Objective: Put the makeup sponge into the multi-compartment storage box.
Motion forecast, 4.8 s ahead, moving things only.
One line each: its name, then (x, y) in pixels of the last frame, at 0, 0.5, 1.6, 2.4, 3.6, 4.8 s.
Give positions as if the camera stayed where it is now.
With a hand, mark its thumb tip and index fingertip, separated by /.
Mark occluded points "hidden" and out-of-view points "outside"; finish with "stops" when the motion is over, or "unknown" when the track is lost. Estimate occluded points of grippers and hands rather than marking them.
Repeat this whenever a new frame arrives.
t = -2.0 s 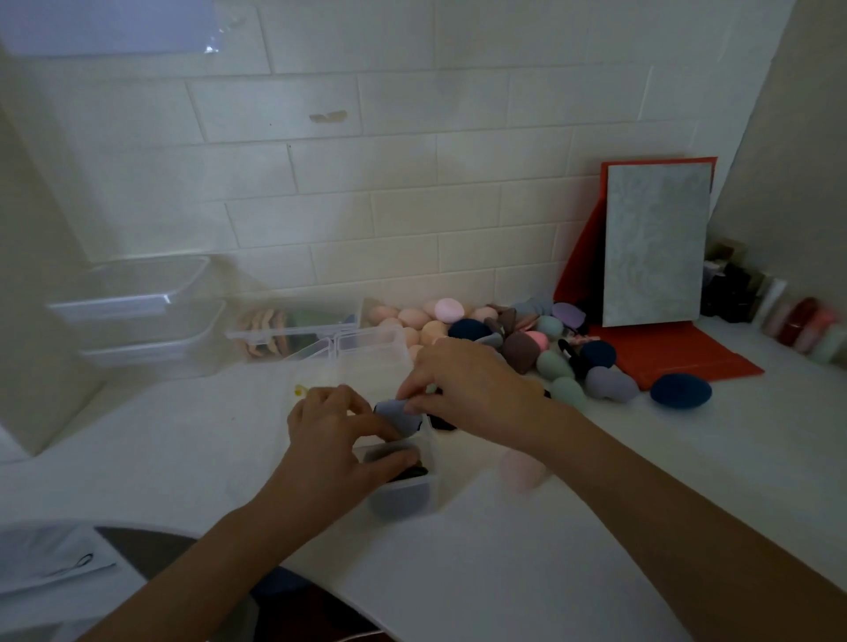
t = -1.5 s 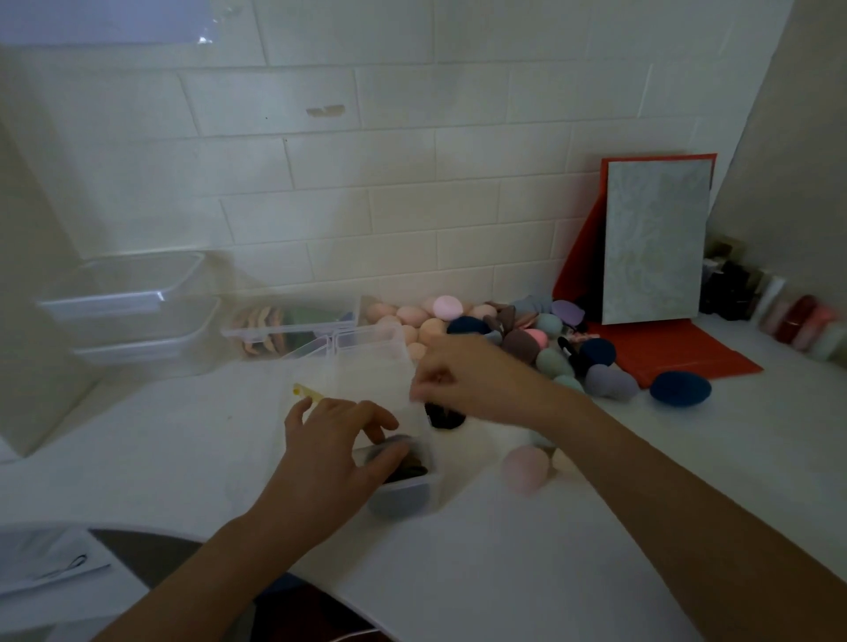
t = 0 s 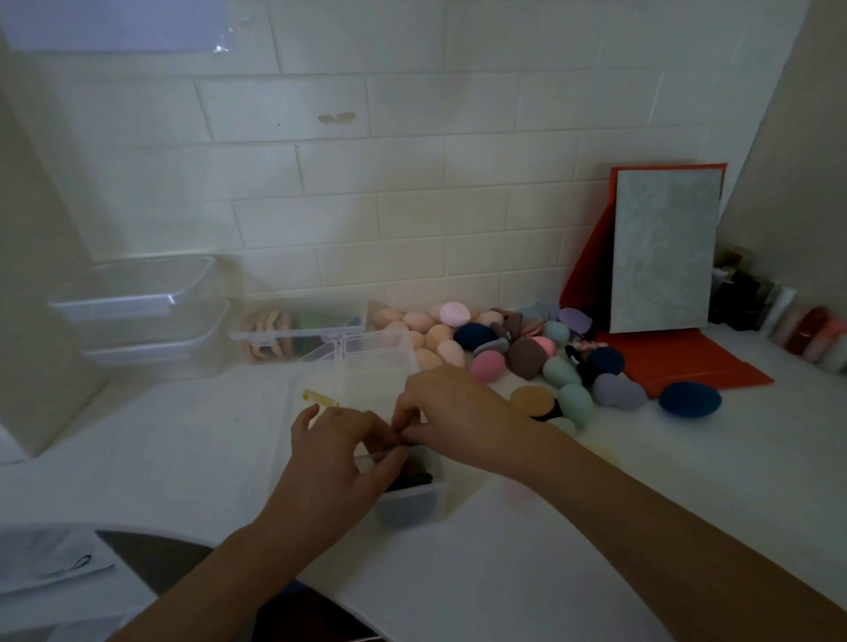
blue-gray powder puff: (402, 427) (403, 445) hidden hidden hidden hidden
blue-gray powder puff: (492, 347) (492, 347) (397, 418) hidden (408, 434) hidden
left hand: (413, 441)/(404, 443) (405, 445)/(413, 431) (407, 443)/(421, 442) (412, 443)/(420, 436) (400, 422)/(398, 413) (398, 416)/(396, 423)
right hand: (393, 423)/(388, 425) (503, 341)/(487, 325) (396, 407)/(392, 404) (403, 423)/(409, 431) (477, 321)/(470, 316) (422, 322)/(410, 313)

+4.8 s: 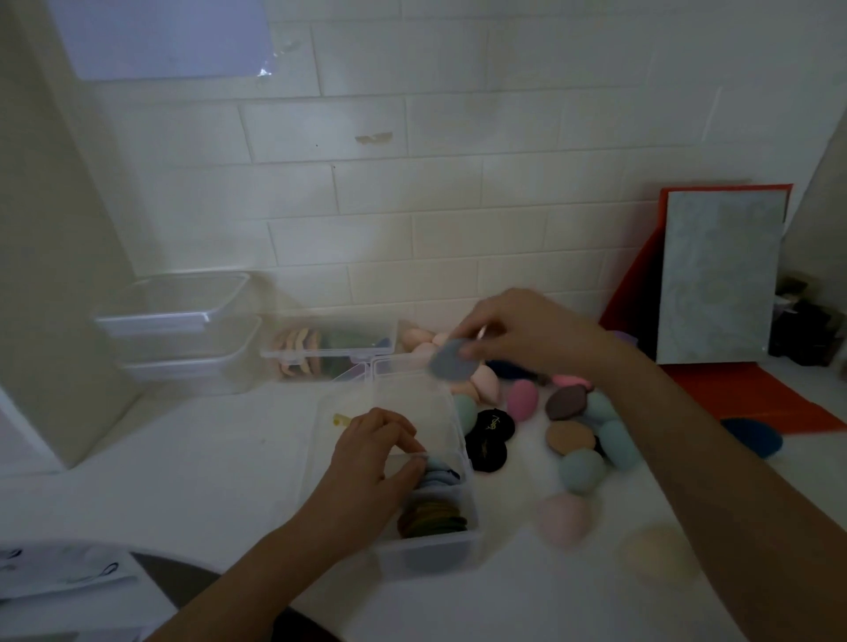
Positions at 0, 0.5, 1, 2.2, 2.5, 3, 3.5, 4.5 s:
blue-gray powder puff: (453, 360) (435, 451) (438, 456) hidden hidden hidden hidden hidden
blue-gray powder puff: hidden (574, 342) hidden (426, 418) (429, 438) hidden hidden hidden
blue-gray powder puff: hidden hidden hidden (589, 342) (589, 342) (589, 342) (540, 368) (438, 423)
left hand: (430, 452)/(426, 458) (422, 440)/(432, 433) (415, 442)/(440, 442) (420, 445)/(430, 433) (425, 444)/(430, 426) (439, 449)/(428, 430) (433, 445)/(453, 451) (446, 438)/(446, 460)
right hand: (457, 352)/(444, 341) (420, 422)/(420, 427) (539, 340)/(557, 331) (416, 403)/(418, 394) (417, 418)/(426, 417) (423, 424)/(420, 424) (570, 335)/(572, 335) (430, 413)/(423, 407)

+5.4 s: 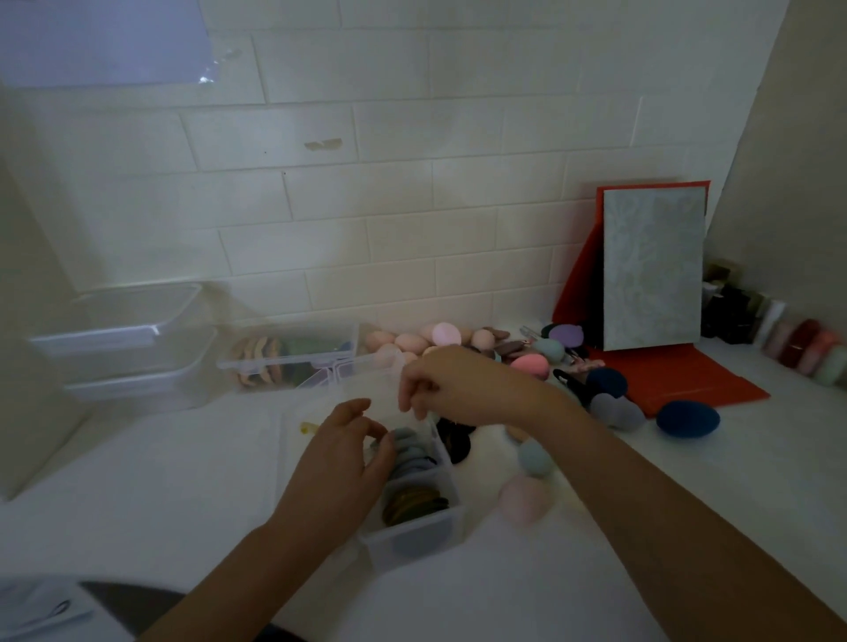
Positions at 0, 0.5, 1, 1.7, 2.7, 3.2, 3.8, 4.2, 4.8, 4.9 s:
clear multi-compartment storage box: (397, 457) (402, 452) (403, 451) (402, 447) (406, 454) (406, 454) (406, 454) (394, 489) (392, 523) (393, 525)
brown powder puff: (491, 361) (491, 361) (491, 361) (491, 361) (491, 361) (492, 364) (404, 398) (392, 441) (397, 494) (399, 495)
left hand: (389, 423)/(394, 422) (393, 406)/(401, 411) (404, 405)/(400, 414) (419, 421)/(420, 421) (424, 421)/(423, 422) (417, 410)/(424, 419) (406, 433)/(422, 427) (401, 479)/(417, 459) (384, 531)/(410, 514) (389, 534)/(412, 513)
right hand: (412, 398)/(400, 408) (474, 396)/(468, 391) (545, 378)/(548, 379) (589, 331)/(570, 329) (550, 357)/(548, 356) (509, 372)/(476, 358) (408, 398)/(401, 370) (389, 436)/(381, 422) (399, 465)/(416, 484) (407, 471)/(414, 482)

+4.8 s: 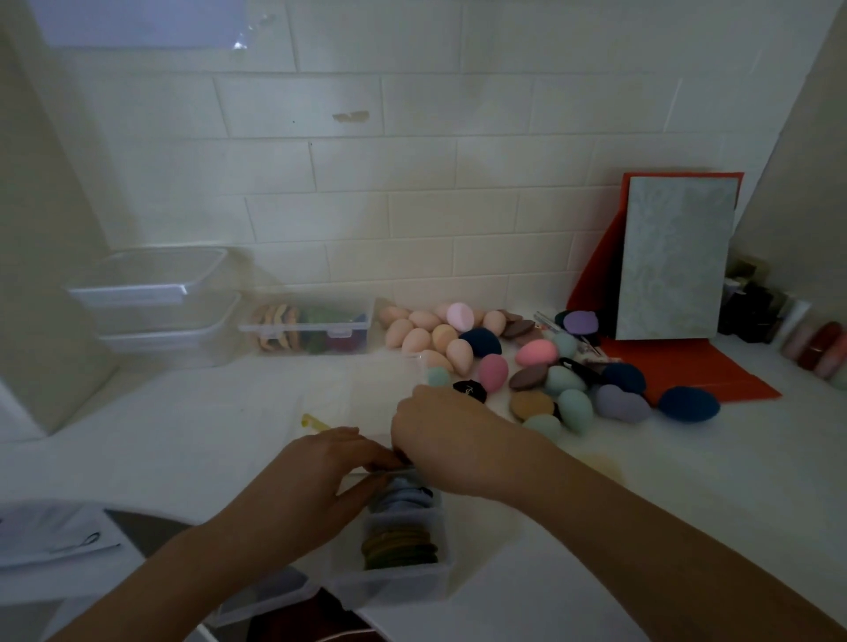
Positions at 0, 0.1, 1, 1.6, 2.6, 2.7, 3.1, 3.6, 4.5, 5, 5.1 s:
clear multi-compartment storage box: (394, 483) (395, 486) (419, 454) stops
brown powder puff: (401, 458) (403, 459) (423, 441) (423, 441) (423, 441) (423, 441) (423, 441) (423, 441) hidden hidden hidden
brown powder puff: (528, 377) (528, 377) (528, 379) (459, 340) (423, 431) (423, 426) (427, 418) (430, 417) hidden hidden hidden
brown powder puff: (519, 328) (519, 328) (519, 328) (519, 328) (519, 328) (519, 328) (512, 330) (512, 330) (424, 401) (426, 409) (420, 409)
dusty pink powder puff: hidden hidden hidden hidden hidden hidden hidden hidden (542, 331) (521, 324) (517, 322)
left hand: (387, 486)/(412, 474) (391, 489)/(413, 473) (405, 441)/(412, 433) (407, 424)/(417, 423) (410, 412)/(426, 418) (411, 406)/(426, 414) (417, 403)/(430, 412) (418, 405)/(432, 409) (416, 412)/(425, 408) (419, 407)/(424, 406) (417, 406)/(421, 393)
right hand: (405, 429)/(419, 447) (411, 435)/(417, 446) (526, 371)/(529, 360) (468, 332)/(451, 319) (515, 322)/(510, 321) (520, 327)/(518, 323) (524, 327)/(520, 327) (520, 329)/(518, 319) (418, 389)/(418, 379) (475, 317)/(484, 326) (514, 328)/(522, 327)

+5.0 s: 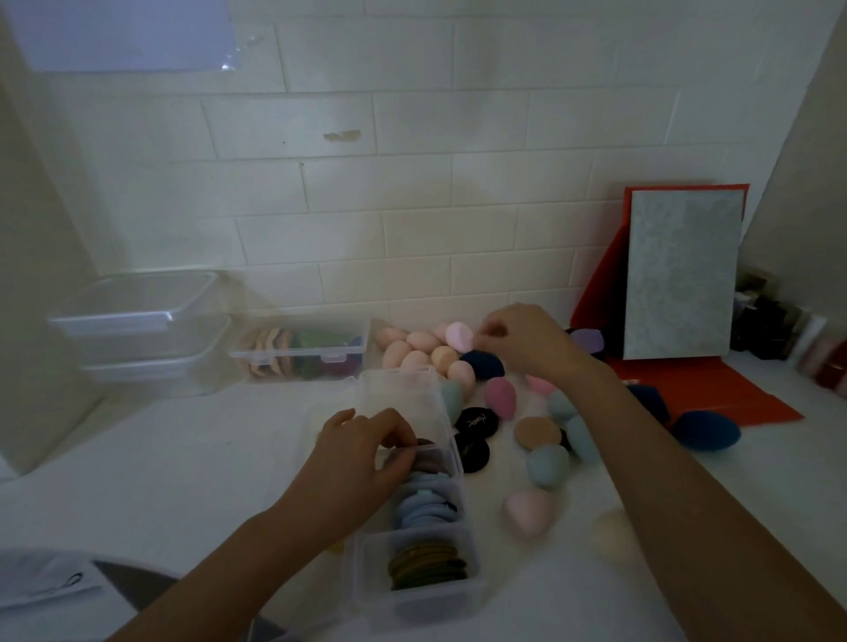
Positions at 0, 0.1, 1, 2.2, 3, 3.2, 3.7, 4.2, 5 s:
dusty pink powder puff: (524, 348) (519, 347) (475, 334) (410, 409) (419, 433) (421, 440) (412, 447) (419, 440) hidden
dusty pink powder puff: (506, 335) (506, 335) (506, 335) (506, 335) (506, 335) (506, 335) (496, 326) (486, 336) (458, 361)
left hand: (416, 441)/(421, 439) (414, 440)/(417, 425) (419, 434)/(425, 430) (419, 437)/(432, 431) (424, 444)/(431, 432) (426, 438)/(427, 429) (422, 436)/(430, 433) (412, 424)/(430, 439) (426, 417)/(437, 412)
right hand: (474, 340)/(484, 348) (516, 349)/(524, 348) (464, 325)/(456, 326) (403, 400)/(388, 397) (422, 418)/(435, 435) (417, 427)/(408, 434) (496, 345)/(501, 337) (513, 325)/(513, 321) (455, 349)/(446, 336)

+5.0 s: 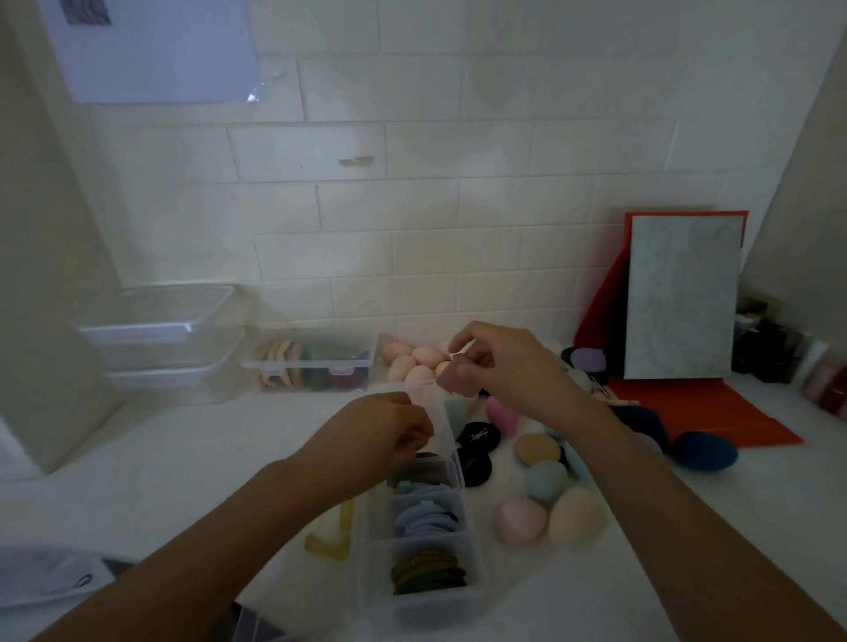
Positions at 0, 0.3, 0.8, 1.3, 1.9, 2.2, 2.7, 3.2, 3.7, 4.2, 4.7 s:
dusty pink powder puff: (459, 377) (459, 386) (446, 393) (431, 404) (409, 426) (414, 449) (410, 448) (414, 458) stops
pink powder puff: hidden hidden hidden (549, 377) (549, 377) (549, 377) (549, 377) (523, 366) (496, 354) (466, 341) (409, 447)
left hand: (428, 431)/(439, 426) (429, 434)/(428, 425) (427, 434)/(436, 420) (430, 433)/(434, 421) (421, 447)/(435, 429) (421, 443)/(440, 432) (412, 489)/(425, 474) (423, 464)/(425, 446) (423, 457)/(432, 420) (425, 456)/(424, 412) (412, 490)/(421, 434)
right hand: (457, 366)/(449, 353) (457, 375)/(449, 362) (451, 385)/(438, 372) (437, 400)/(431, 391) (409, 417)/(407, 412) (415, 430)/(405, 432) (411, 437)/(409, 447) (477, 358)/(482, 367) (540, 372)/(538, 369) (471, 332)/(465, 318) (407, 424)/(404, 419)

